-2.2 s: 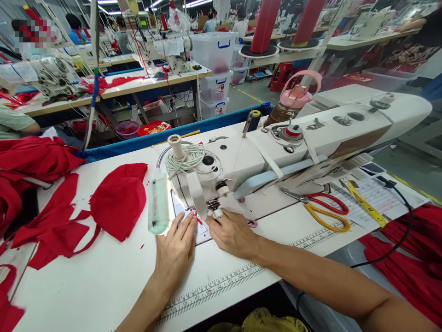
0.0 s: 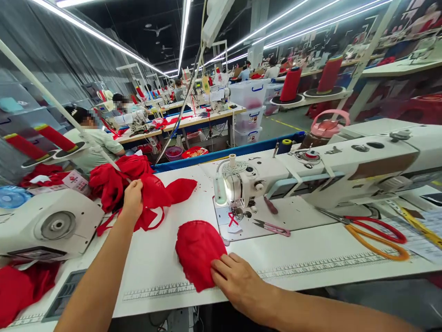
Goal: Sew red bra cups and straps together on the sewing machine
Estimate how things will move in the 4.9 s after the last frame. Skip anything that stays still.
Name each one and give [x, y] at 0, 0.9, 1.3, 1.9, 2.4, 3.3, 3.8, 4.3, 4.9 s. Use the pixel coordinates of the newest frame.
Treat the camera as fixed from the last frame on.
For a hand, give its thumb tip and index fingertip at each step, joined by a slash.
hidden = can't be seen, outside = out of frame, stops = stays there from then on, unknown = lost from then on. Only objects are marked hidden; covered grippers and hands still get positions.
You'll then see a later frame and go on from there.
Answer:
red bra cup: [200, 252] [206, 260] [212, 252] [223, 265] [225, 260] stops
folded red bra cup: [157, 192] [171, 192] stops
left hand: [141, 174]/[143, 176] [201, 216]/[202, 215] [222, 214]/[223, 216] [231, 218]/[231, 223] [233, 216]/[228, 223] [234, 216]/[231, 223] [233, 218]/[226, 225] [232, 218]/[226, 226] [231, 233]/[238, 226]
right hand: [222, 279]/[217, 279] [222, 247]/[228, 256] [251, 220]/[237, 217] [248, 231]/[243, 232] [251, 225]/[245, 229] [250, 228]/[248, 235] [251, 228]/[247, 234] [247, 228]/[244, 228] [241, 229]/[242, 224]

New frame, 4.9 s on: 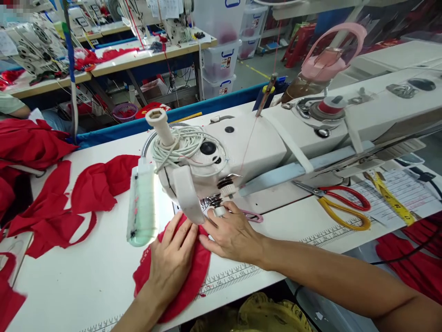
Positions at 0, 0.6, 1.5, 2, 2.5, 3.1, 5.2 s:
red bra cup: [185, 272] [186, 265] [186, 260] [188, 260] [182, 261] [179, 260] [178, 258]
left hand: [188, 236]/[198, 224] [187, 227]/[198, 218] [190, 225]/[199, 216] [190, 223]/[197, 219] [189, 205]/[185, 211] [192, 204]/[188, 211] [187, 200]/[186, 205]
right hand: [200, 230]/[203, 220] [202, 220]/[203, 213] [204, 219]/[202, 211] [202, 222]/[202, 214] [203, 221]/[203, 214] [203, 221]/[200, 210] [206, 221]/[205, 218]

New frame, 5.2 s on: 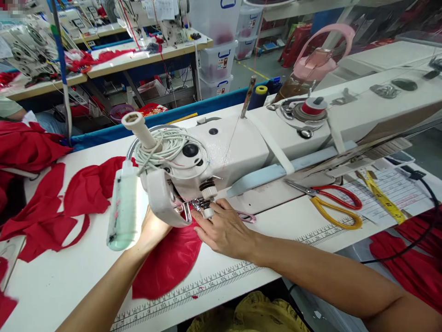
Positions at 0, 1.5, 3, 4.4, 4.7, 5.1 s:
red bra cup: [170, 260] [164, 247] [153, 239] [146, 238] stops
left hand: [180, 202]/[179, 206] [183, 224]/[190, 217] [164, 240]/[174, 235] [176, 233]/[191, 222] [176, 233]/[190, 228] [177, 233]/[190, 229]
right hand: [198, 222]/[198, 219] [211, 200]/[205, 202] [202, 213]/[206, 218] [206, 229]/[204, 230] [205, 228]/[201, 226] [207, 223]/[204, 226]

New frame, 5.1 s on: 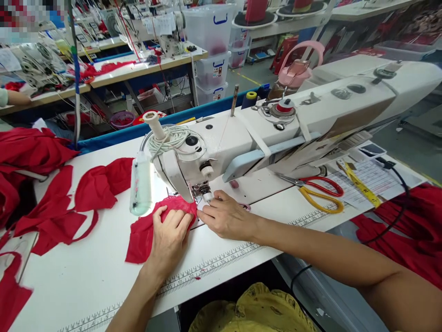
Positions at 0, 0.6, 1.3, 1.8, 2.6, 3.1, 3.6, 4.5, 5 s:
red bra cup: [152, 227] [151, 226] [152, 226] [152, 225] [152, 225] [150, 227] [153, 225] [154, 208] [151, 214]
left hand: [180, 222]/[192, 218] [186, 218]/[192, 215] [183, 221]/[196, 213] [184, 220]/[195, 213] [185, 219]/[196, 211] [190, 225]/[198, 214] [183, 224]/[195, 215] [178, 213]/[189, 209] [181, 207]/[189, 202]

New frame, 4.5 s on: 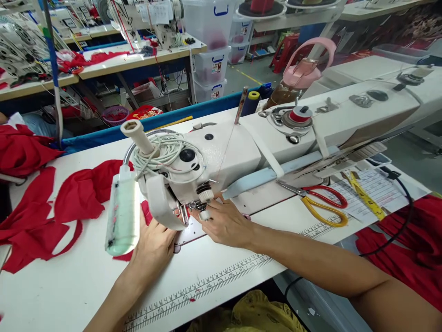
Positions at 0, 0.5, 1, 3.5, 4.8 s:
red bra cup: [144, 221] [140, 231] [142, 230] [149, 215] [149, 215]
long red bra band: [30, 229] [30, 229] [30, 229] [30, 229] outside
right hand: [203, 218]/[203, 219] [202, 220]/[197, 219] [201, 223]/[196, 221] [203, 223]/[193, 225] [199, 236]/[190, 235]

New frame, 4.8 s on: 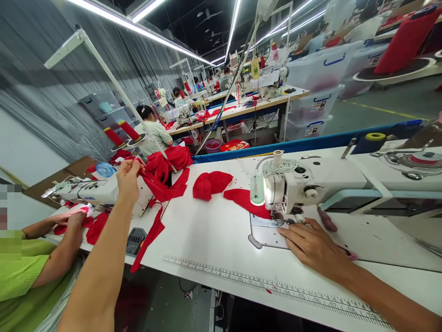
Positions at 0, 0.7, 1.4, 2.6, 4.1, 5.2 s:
long red bra band: [163, 189] [269, 288] [266, 263] [276, 271] [268, 291] [280, 268]
left hand: [141, 155]/[139, 164] [253, 278]/[240, 286] [271, 285]/[272, 258] [273, 267]/[272, 276] [258, 303]/[273, 293] [283, 265]/[279, 271]
right hand: [291, 233]/[279, 232] [323, 284]/[328, 296] [309, 280]/[308, 278] [288, 270]/[279, 254] [285, 296]/[278, 283] [293, 270]/[292, 269]

